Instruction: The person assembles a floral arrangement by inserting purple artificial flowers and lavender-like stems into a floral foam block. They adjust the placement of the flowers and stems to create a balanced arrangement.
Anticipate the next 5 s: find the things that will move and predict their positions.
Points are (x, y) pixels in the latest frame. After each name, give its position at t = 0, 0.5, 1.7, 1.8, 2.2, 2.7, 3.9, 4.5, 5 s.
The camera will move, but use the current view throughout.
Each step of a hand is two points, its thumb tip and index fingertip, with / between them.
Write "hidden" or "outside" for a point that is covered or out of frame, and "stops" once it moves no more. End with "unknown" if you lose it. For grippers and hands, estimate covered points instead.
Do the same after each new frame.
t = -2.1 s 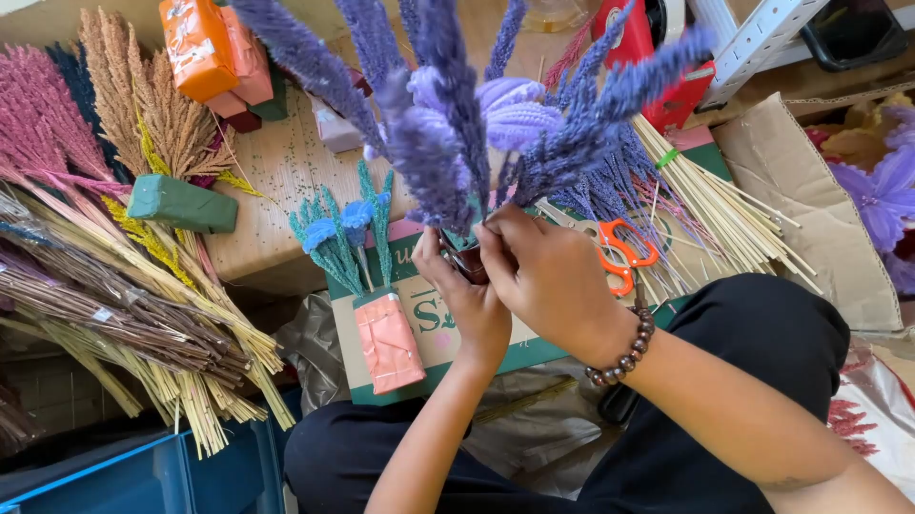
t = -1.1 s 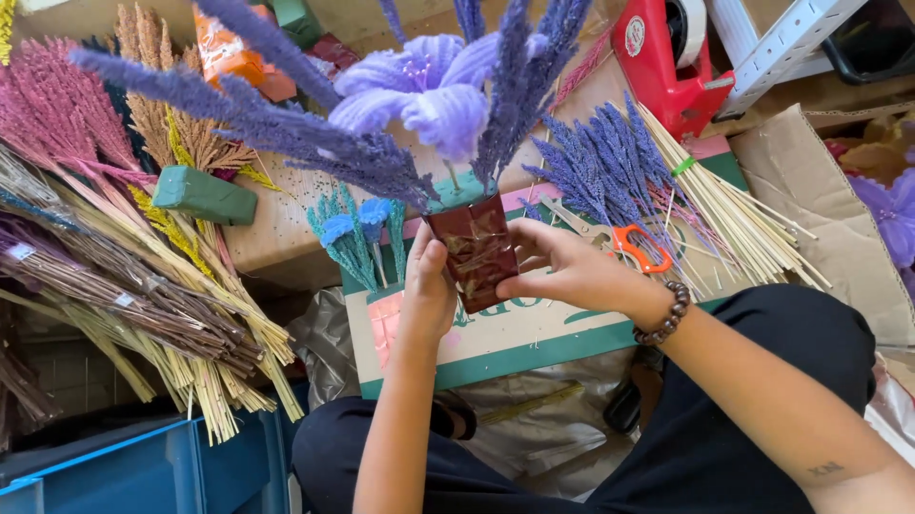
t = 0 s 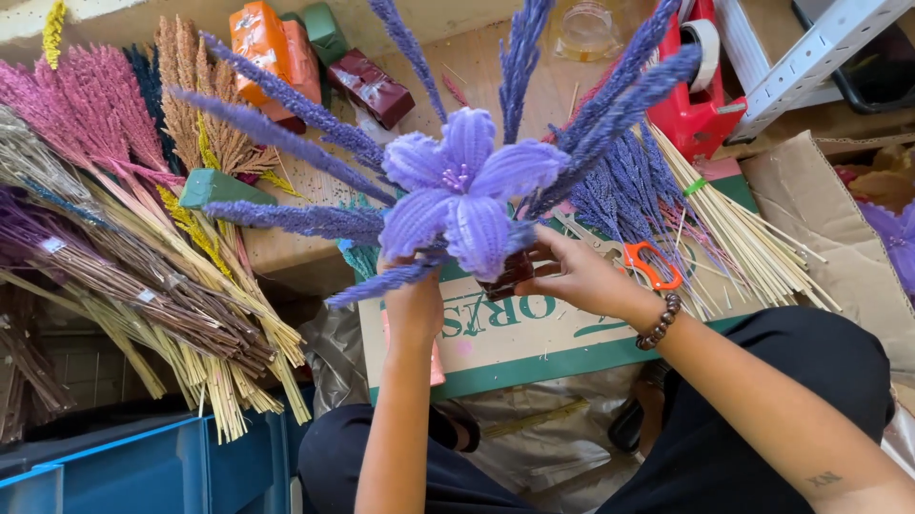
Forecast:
purple lily and lavender arrangement in maroon-wrapped foam block: (469, 197) (490, 195) (523, 200) (522, 200) (539, 217) (542, 198) (513, 199) (514, 196) (503, 198)
left hand: (448, 241)/(433, 225) (451, 239)/(440, 232) (482, 226)/(486, 227) (477, 232)/(480, 227) (500, 256)/(485, 292) (502, 258)/(485, 254) (508, 246)/(497, 245) (456, 255)/(445, 238) (467, 244)/(466, 235)
right hand: (507, 295)/(498, 252) (517, 295)/(510, 261) (510, 300)/(502, 241) (512, 302)/(510, 244) (538, 303)/(543, 263) (551, 292)/(568, 262) (540, 279)/(561, 237) (526, 283)/(524, 236) (521, 288)/(512, 236)

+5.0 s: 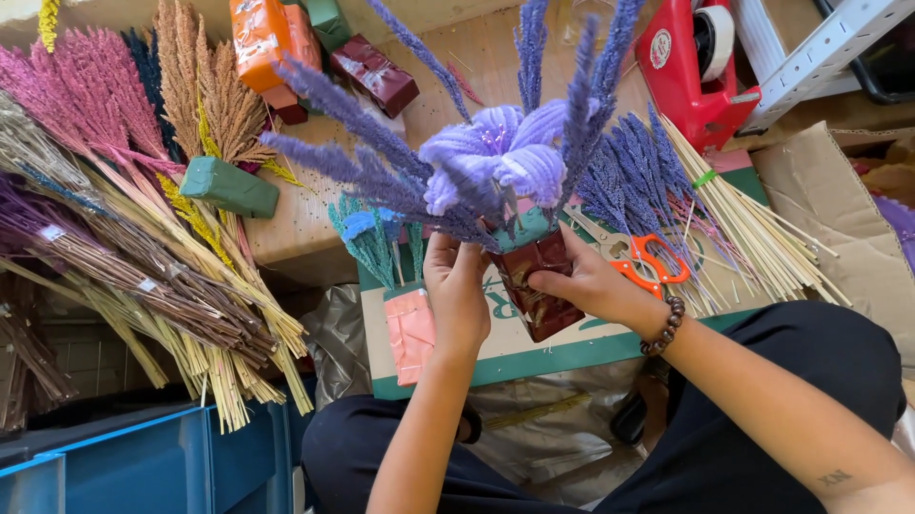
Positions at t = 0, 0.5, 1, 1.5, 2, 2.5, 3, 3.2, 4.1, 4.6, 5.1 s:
purple lily and lavender arrangement in maroon-wrapped foam block: (512, 193) (519, 181) (497, 171) (416, 196) (381, 208) (439, 195) (469, 168) (498, 175) (554, 191) (565, 187) (557, 188)
left hand: (475, 240)/(474, 230) (539, 244)/(508, 213) (512, 238)/(474, 202) (495, 254)/(426, 228) (433, 265)/(410, 248) (490, 214)/(441, 207) (496, 198)/(451, 198) (509, 204)/(460, 188) (505, 187)/(498, 177) (496, 190)/(497, 178) (492, 194)/(505, 184)
right hand: (530, 285)/(520, 232) (528, 264)/(528, 221) (520, 267)/(523, 214) (514, 276)/(519, 218) (539, 245)/(543, 196) (542, 234)/(553, 191) (557, 209)/(563, 168) (519, 247)/(542, 182) (588, 241)/(597, 189) (599, 260)/(607, 209) (605, 267)/(611, 214)

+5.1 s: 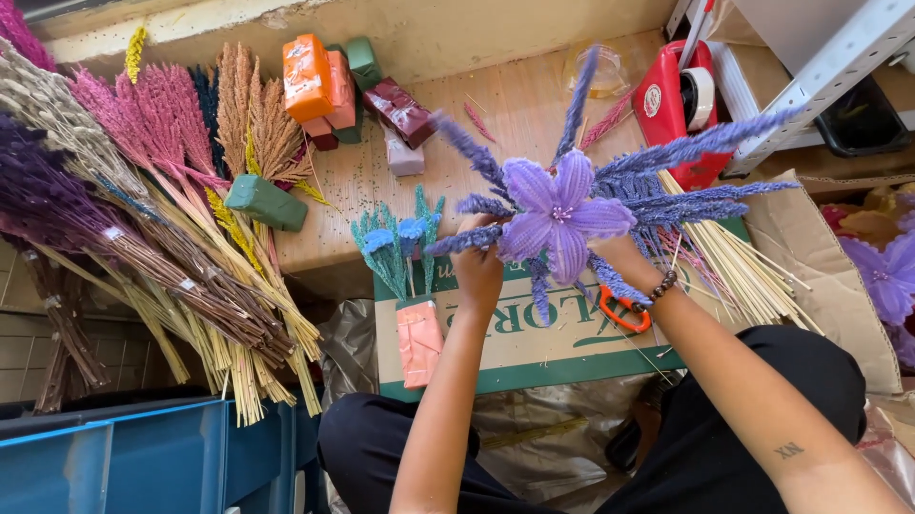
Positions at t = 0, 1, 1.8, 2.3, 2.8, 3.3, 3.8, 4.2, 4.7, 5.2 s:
purple lily and lavender arrangement in maroon-wrapped foam block: (558, 221) (540, 197) (576, 185) (582, 189) (566, 189) (556, 193) (533, 216) (526, 219) (515, 220) (522, 228)
left hand: (499, 224)/(510, 216) (496, 216)/(494, 208) (519, 225)/(516, 220) (526, 231)/(522, 217) (522, 232)/(506, 219) (542, 250)/(506, 202) (518, 247)/(514, 237) (506, 265)/(504, 285) (514, 260)/(510, 280) (509, 271)/(504, 292)

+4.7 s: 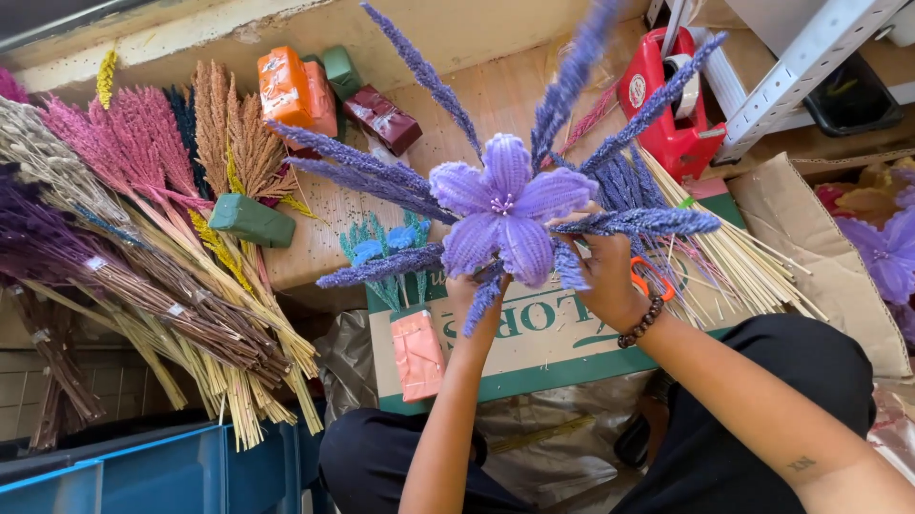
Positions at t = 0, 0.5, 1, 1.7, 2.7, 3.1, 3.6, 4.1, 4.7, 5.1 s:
purple lily and lavender arrangement in maroon-wrapped foam block: (502, 217) (510, 225) (505, 237) (531, 239) (524, 198) (518, 207) (523, 212) (528, 214) stops
left hand: (504, 257)/(501, 278) (500, 268)/(495, 291) (501, 267)/(496, 291) (498, 273)/(492, 298) (477, 249)/(479, 226) (473, 263)/(470, 253) (474, 254)/(460, 293) (488, 260)/(468, 311) (485, 249)/(485, 250) (490, 252)/(489, 259)
right hand: (561, 234)/(551, 234) (563, 237)/(567, 231) (553, 233)/(570, 247) (593, 233)/(599, 228) (533, 269)/(517, 238) (537, 278)/(520, 250) (534, 282)/(519, 257) (542, 280)/(527, 254) (580, 291)/(566, 268) (584, 297)/(570, 273)

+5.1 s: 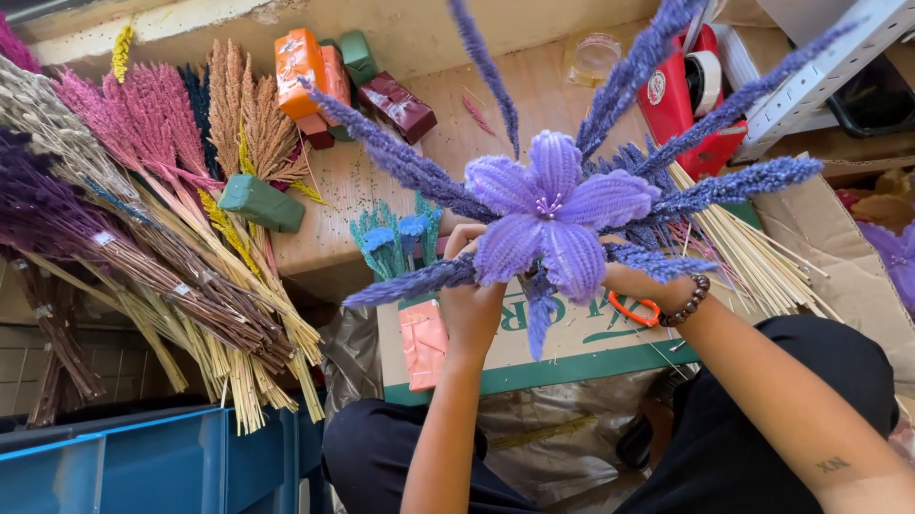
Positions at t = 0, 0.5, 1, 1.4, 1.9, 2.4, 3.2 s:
purple lily and lavender arrangement in maroon-wrapped foam block: (548, 217) (555, 212) (551, 213) (542, 242) (507, 221) (467, 217) (232, 493)
left hand: (512, 244)/(510, 251) (512, 243)/(510, 251) (503, 251)/(503, 247) (504, 242)/(497, 234) (508, 252)/(494, 239) (541, 268)/(491, 255) (244, 494)/(217, 506)
right hand: (597, 298)/(582, 274) (605, 301)/(590, 274) (608, 304)/(596, 275) (561, 252)/(556, 224) (557, 261)/(554, 234) (522, 280)/(521, 237) (562, 235)/(559, 187)

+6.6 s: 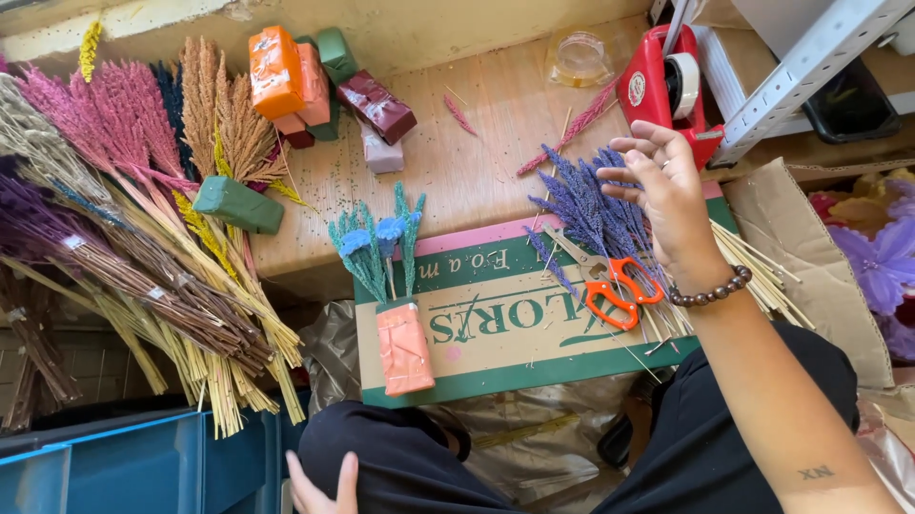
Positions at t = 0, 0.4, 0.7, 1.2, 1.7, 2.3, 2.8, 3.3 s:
single purple artificial lily: (876, 264) (876, 264) (876, 264) (907, 248) (779, 252) (535, 259) (530, 254) (524, 260)
left hand: (347, 446)/(285, 457) (389, 327)/(362, 317) (439, 284)/(435, 289) (444, 289)/(410, 255) (462, 270)/(448, 240) (536, 287)/(555, 290) (517, 281)/(520, 252) (512, 275)/(509, 265)
right hand: (631, 153)/(634, 131) (631, 162)/(632, 137) (695, 183)/(697, 176) (849, 273)/outside unknown

